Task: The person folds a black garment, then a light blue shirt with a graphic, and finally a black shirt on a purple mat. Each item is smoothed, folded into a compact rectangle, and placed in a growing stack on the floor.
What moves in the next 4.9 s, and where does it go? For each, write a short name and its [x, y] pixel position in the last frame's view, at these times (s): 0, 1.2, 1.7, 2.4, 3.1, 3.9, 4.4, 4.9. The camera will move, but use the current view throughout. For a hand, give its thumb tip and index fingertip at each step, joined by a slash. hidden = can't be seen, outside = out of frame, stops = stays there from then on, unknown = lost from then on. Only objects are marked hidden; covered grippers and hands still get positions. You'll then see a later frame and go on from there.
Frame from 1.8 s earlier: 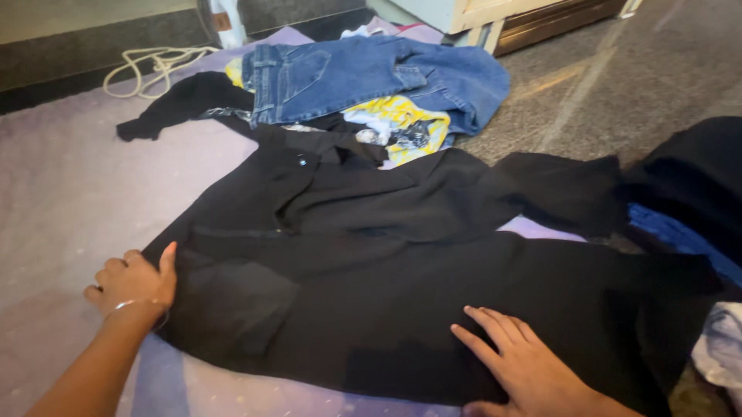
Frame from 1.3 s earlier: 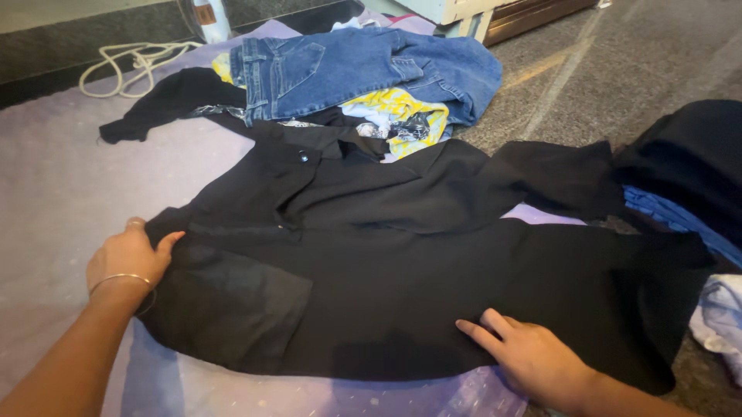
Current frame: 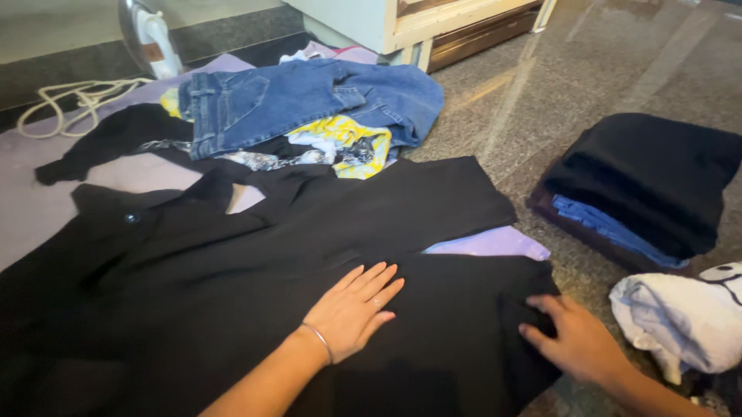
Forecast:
black trousers: [278, 284] [283, 243] [294, 260] [305, 271] [296, 263] [276, 275] [272, 260] [270, 260]
left hand: [390, 319]/[399, 283] [351, 247]/[350, 219] [337, 239]/[338, 223] [234, 226]/[249, 195] [157, 171]/[156, 162] [55, 195]/[39, 177] [105, 196]/[99, 176] [77, 167]/[52, 144]
right hand: [524, 323]/[535, 297] [496, 234]/[483, 202] [536, 236]/[518, 216] [482, 200]/[517, 189] [382, 194]/[382, 174] [295, 206]/[300, 182] stops

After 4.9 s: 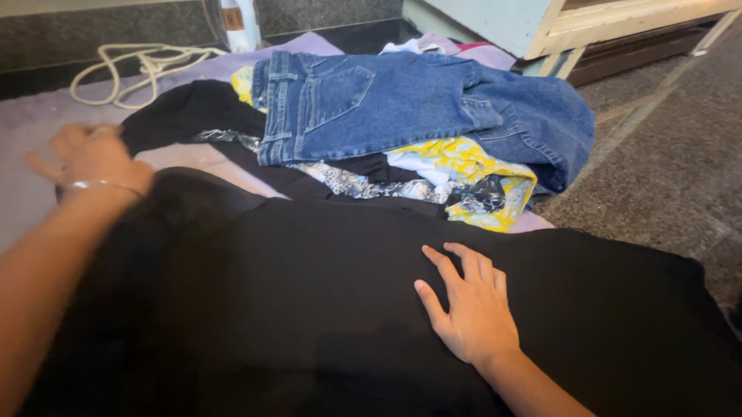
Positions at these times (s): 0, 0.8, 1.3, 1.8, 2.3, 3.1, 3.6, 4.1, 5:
black trousers: [354, 330] [331, 368] [344, 398] outside [366, 411] [366, 411] [366, 411] [370, 370] [391, 357]
left hand: [138, 172]/[113, 138] [31, 373]/outside outside outside outside/[63, 412] outside outside [361, 386]/[348, 374] [405, 266]/[388, 218]
right hand: [420, 288]/[430, 249] [427, 341]/[429, 312] outside outside outside outside outside outside [624, 281]/[617, 242]

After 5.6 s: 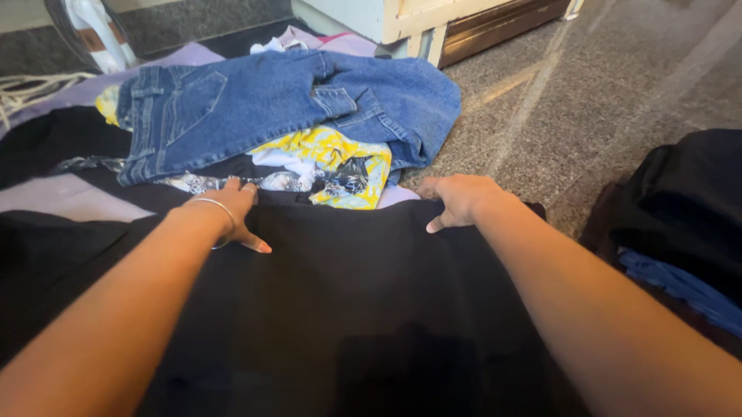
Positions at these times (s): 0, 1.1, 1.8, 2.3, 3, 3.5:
black trousers: [301, 330] [278, 360] [291, 381] [274, 412] outside outside
left hand: [264, 256]/[249, 195] [220, 338]/[210, 314] [166, 323]/[162, 303] outside outside outside
right hand: [432, 232]/[426, 195] [541, 333]/[517, 277] [597, 293]/[619, 284] outside outside [666, 374]/[679, 379]

